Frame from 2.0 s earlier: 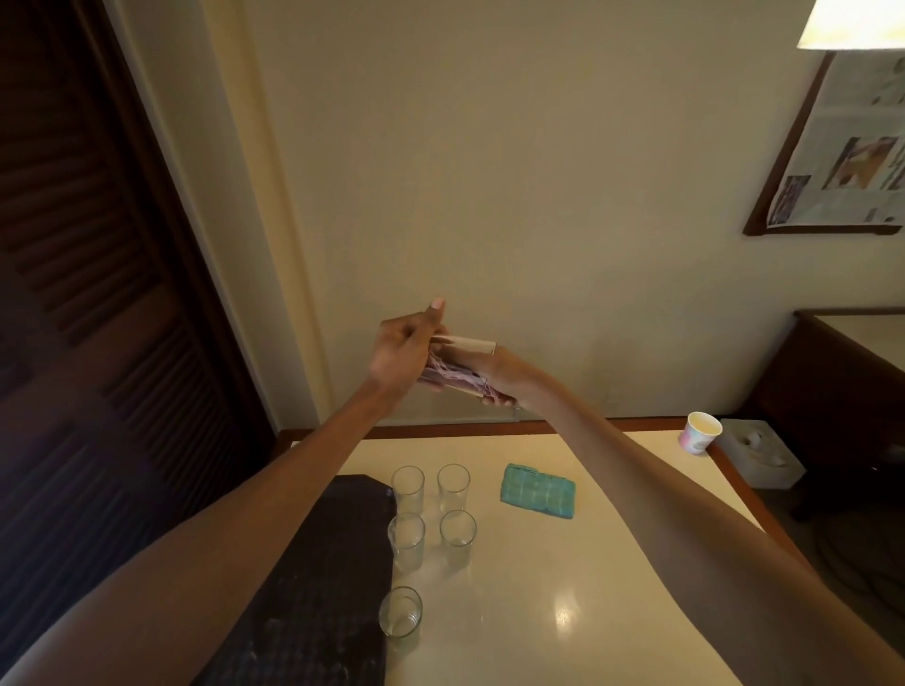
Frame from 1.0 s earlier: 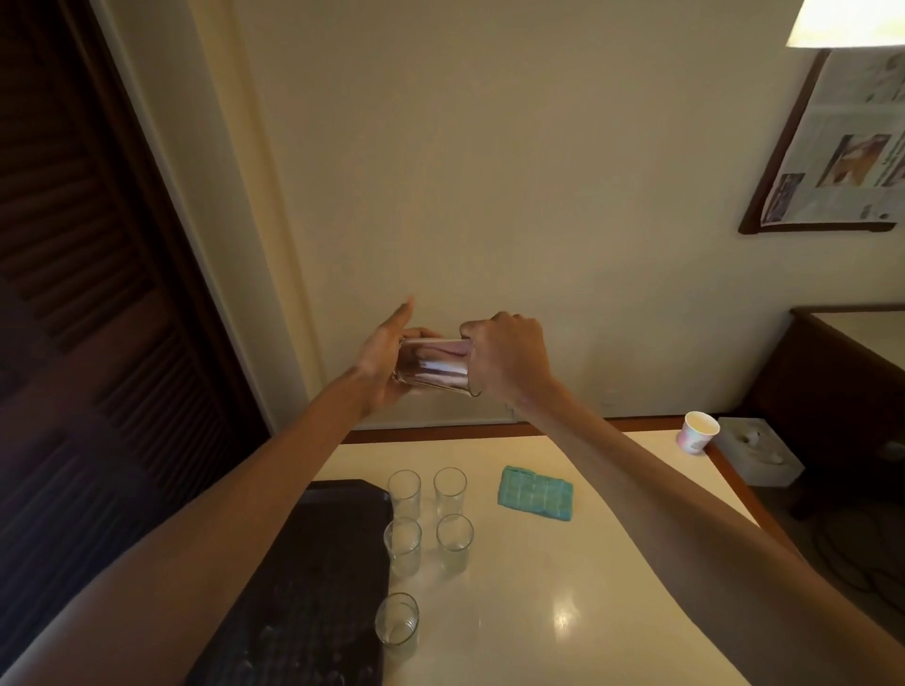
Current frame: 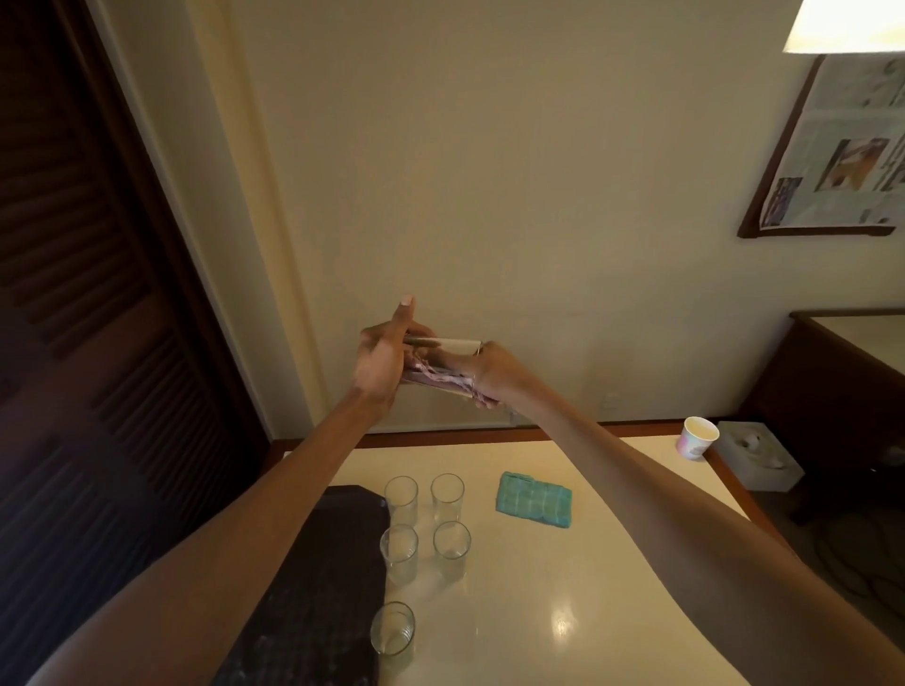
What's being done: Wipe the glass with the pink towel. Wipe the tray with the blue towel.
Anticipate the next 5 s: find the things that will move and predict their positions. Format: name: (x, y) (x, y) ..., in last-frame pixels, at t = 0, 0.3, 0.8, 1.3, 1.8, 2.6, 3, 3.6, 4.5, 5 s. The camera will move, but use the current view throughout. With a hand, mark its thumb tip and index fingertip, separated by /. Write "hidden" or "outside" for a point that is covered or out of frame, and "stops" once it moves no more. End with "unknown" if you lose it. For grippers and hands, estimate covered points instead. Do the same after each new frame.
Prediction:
clear drinking glass: (441, 365) (442, 374) (441, 370) (448, 368) (456, 365) (462, 398) (466, 418) (483, 463) (549, 570) (545, 573)
pink towel: (447, 376) (449, 381) (451, 377) (458, 377) (460, 378) (473, 403) (494, 420) (565, 469) (584, 587) (584, 584)
left hand: (407, 301)/(434, 339) (420, 310)/(443, 358) (411, 303)/(449, 355) (407, 300)/(449, 346) (430, 303)/(453, 336) (474, 406)/(478, 381) (475, 436)/(483, 401) (500, 470)/(493, 443) (561, 602)/(546, 553) (507, 546)/(522, 529)
right hand: (440, 364)/(460, 388) (478, 365)/(477, 357) (486, 367)/(486, 362) (482, 362)/(490, 368) (448, 354)/(466, 388) (506, 378)/(496, 380) (476, 410)/(527, 418) (560, 451)/(566, 468) (591, 579)/(592, 584) (590, 548)/(593, 535)

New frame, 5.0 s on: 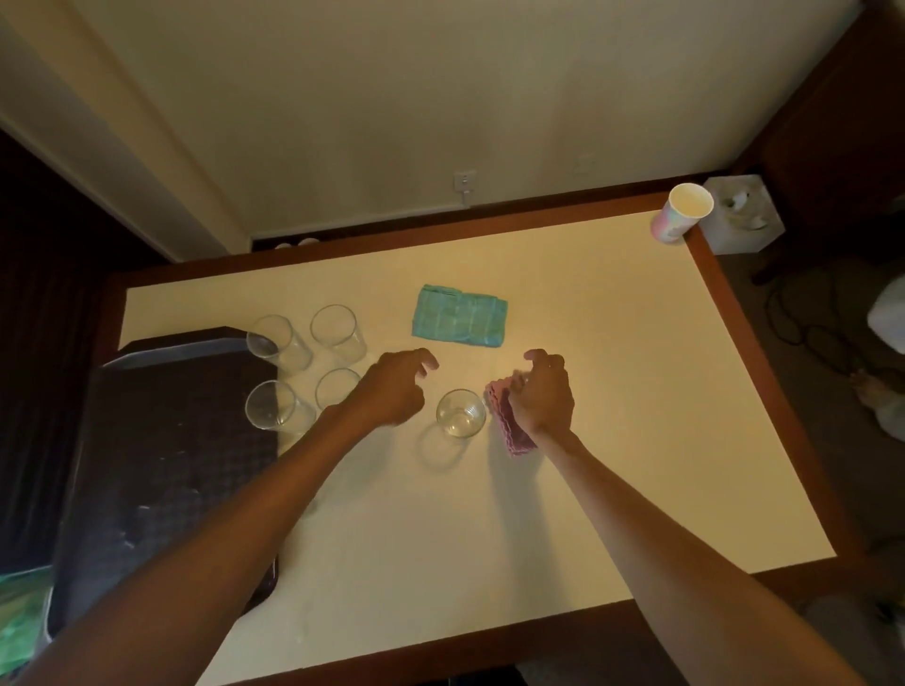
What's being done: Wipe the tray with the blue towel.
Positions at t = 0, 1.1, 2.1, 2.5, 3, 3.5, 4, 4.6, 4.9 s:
blue-green checked towel: (460, 315) (459, 313) (53, 429) (119, 419) (132, 401) (181, 397) (161, 387) (225, 377) (238, 383)
left hand: (410, 392)/(432, 367) (441, 303)/(433, 296) outside/(7, 403) (75, 417)/(56, 397) (170, 396)/(133, 379) (211, 406)/(189, 382) (194, 385)/(166, 366) (256, 390)/(246, 360) (259, 397)/(261, 371)
right hand: (518, 376)/(525, 360) (466, 284)/(460, 283) (81, 386)/(94, 379) (150, 388)/(163, 374) (194, 342)/(190, 329) (210, 341)/(197, 331) (199, 342)/(192, 329) (224, 343)/(220, 332) (221, 335)/(213, 327)

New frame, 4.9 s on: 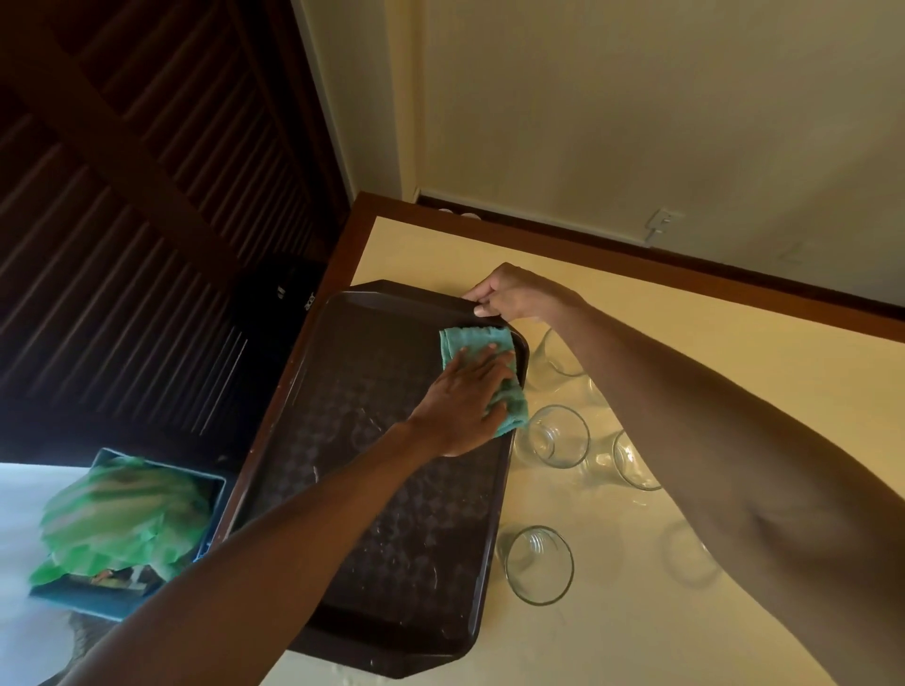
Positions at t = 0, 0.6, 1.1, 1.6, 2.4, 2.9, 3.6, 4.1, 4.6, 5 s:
blue-green checked towel: (482, 376) (475, 400) (445, 387) (371, 376) (342, 467) (344, 463) (311, 456) (333, 397) (386, 479) (436, 514)
left hand: (505, 404)/(507, 371) (486, 429)/(503, 382) (489, 414)/(472, 360) (399, 386)/(396, 343) (373, 499)/(376, 432) (376, 479)/(375, 427) (338, 468)/(334, 417) (358, 409)/(354, 361) (424, 493)/(420, 438) (450, 527)/(467, 484)
right hand: (478, 313)/(465, 298) (478, 315)/(474, 302) (478, 315)/(476, 299) (473, 316)/(473, 305) (434, 384)/(429, 341) (438, 385)/(429, 346) (440, 385)/(429, 348) (432, 388)/(428, 350) stops

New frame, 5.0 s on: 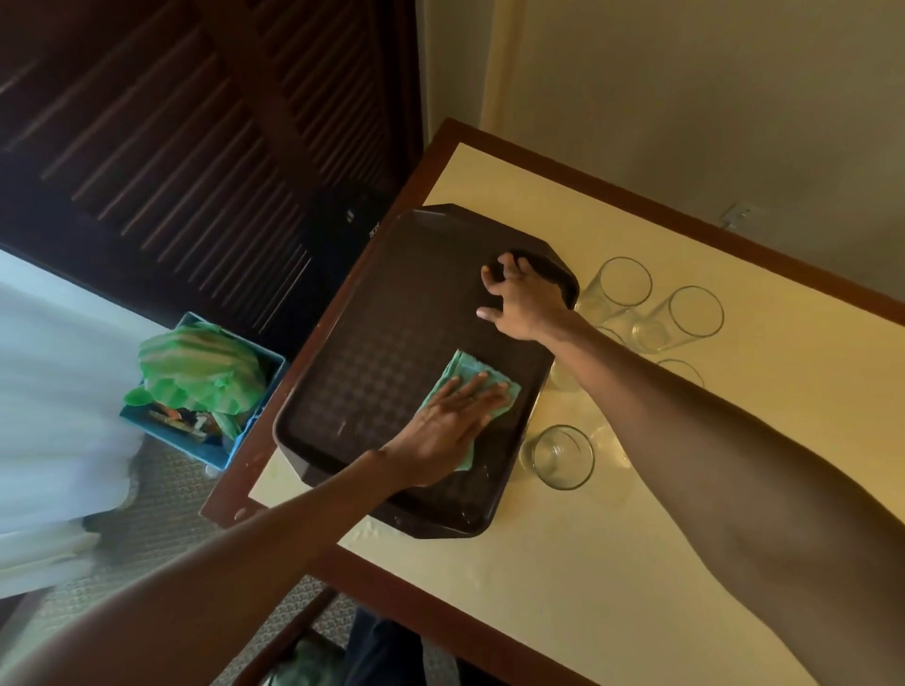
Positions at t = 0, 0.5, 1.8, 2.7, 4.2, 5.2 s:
blue-green checked towel: (470, 406) (472, 457) (359, 397) (365, 421) (417, 433) (366, 434)
left hand: (480, 419)/(502, 388) (483, 482)/(505, 441) (396, 405)/(384, 359) (411, 428)/(383, 381) (446, 464)/(466, 412) (429, 470)/(416, 404)
right hand: (481, 307)/(487, 270) (471, 333)/(486, 268) stops

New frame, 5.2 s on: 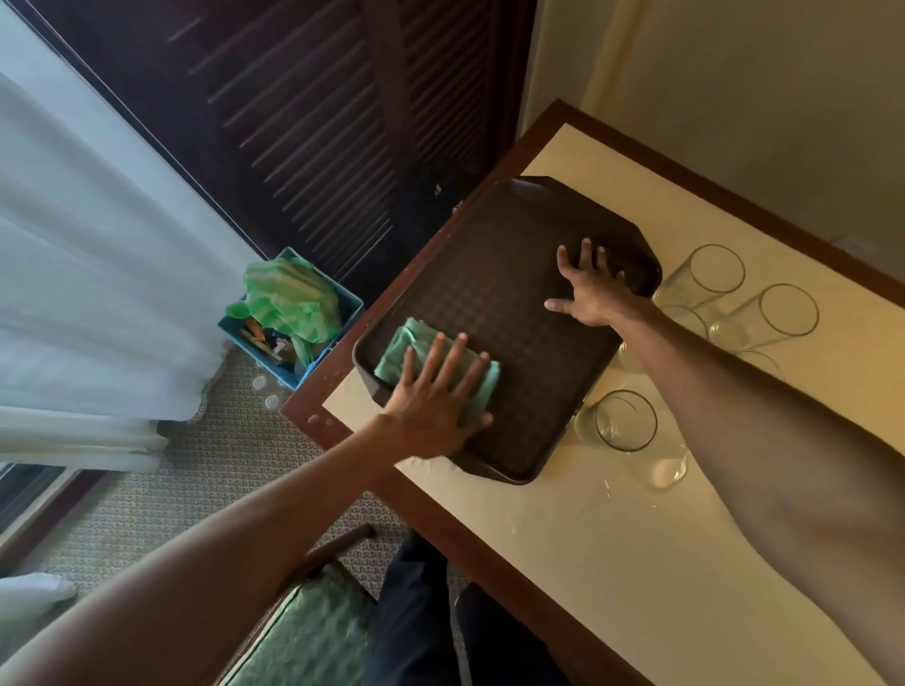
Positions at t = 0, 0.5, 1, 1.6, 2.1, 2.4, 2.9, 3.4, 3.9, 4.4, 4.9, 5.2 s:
blue-green checked towel: (436, 371) (453, 306) (499, 230) (461, 262) (415, 332) (425, 366) (440, 378) (430, 378) (479, 267) (643, 194) outside outside
left hand: (487, 414)/(485, 353) (488, 325)/(495, 285) (526, 249)/(541, 213) (483, 283)/(492, 248) (447, 355)/(449, 313) (473, 414)/(468, 356) (423, 373)/(443, 322) (419, 369)/(430, 339) (458, 256)/(466, 248) (627, 157)/(635, 140) outside (896, 403)/(893, 367)
right hand: (547, 303)/(562, 252) (548, 304)/(562, 251) (546, 301)/(578, 243) (547, 301)/(577, 244) (544, 303)/(568, 253) (545, 304)/(570, 257) (449, 393)/(481, 357) (460, 379)/(486, 355) (527, 229)/(519, 236) (750, 189)/(740, 211) outside outside

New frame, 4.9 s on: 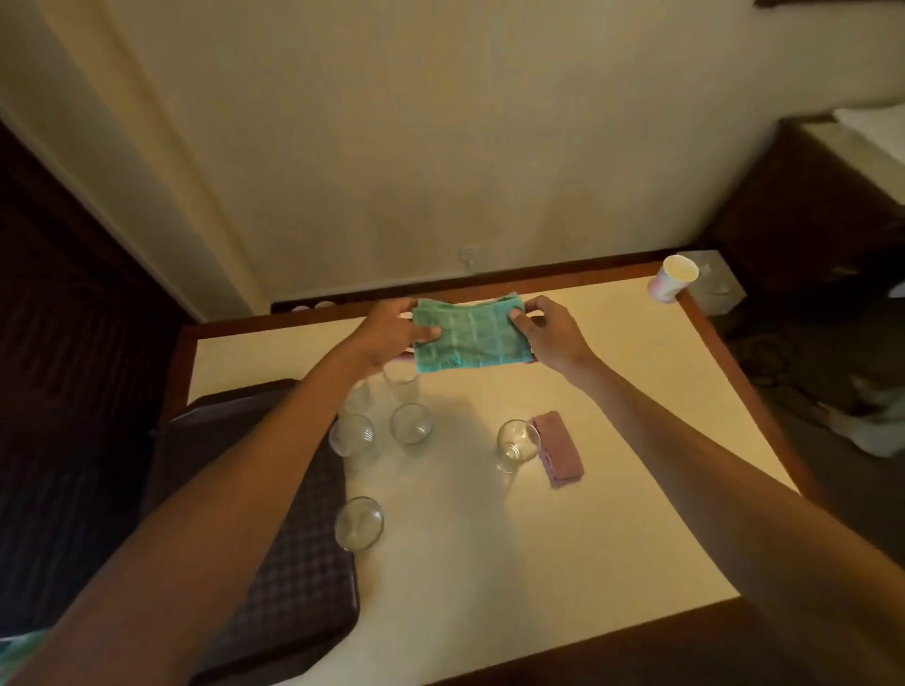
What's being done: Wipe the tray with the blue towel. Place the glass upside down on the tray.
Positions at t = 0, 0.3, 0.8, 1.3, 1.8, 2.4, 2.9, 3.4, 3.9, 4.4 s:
clear drinking glass: (516, 443) (516, 443) (516, 443) (516, 443) (511, 439) (325, 377) (111, 445) (141, 445) (168, 439) (174, 449)
blue-green checked towel: (472, 334) (512, 366) (506, 388) stops
left hand: (437, 338)/(437, 316) (483, 373)/(473, 351) (487, 381)/(471, 364) (538, 481)/(506, 409) (532, 461)/(503, 425) (347, 391)/(308, 354) (100, 434)/(114, 431) (151, 451)/(128, 438) (181, 469)/(185, 432) (147, 500)/(125, 485)
right hand: (511, 311)/(517, 318) (544, 355)/(552, 352) (547, 387)/(545, 369) (559, 446)/(562, 426) (545, 452)/(565, 434) (402, 370)/(406, 366) (224, 407)/(229, 405) (248, 431)/(256, 428) (263, 452)/(270, 430) (260, 478)/(267, 436)

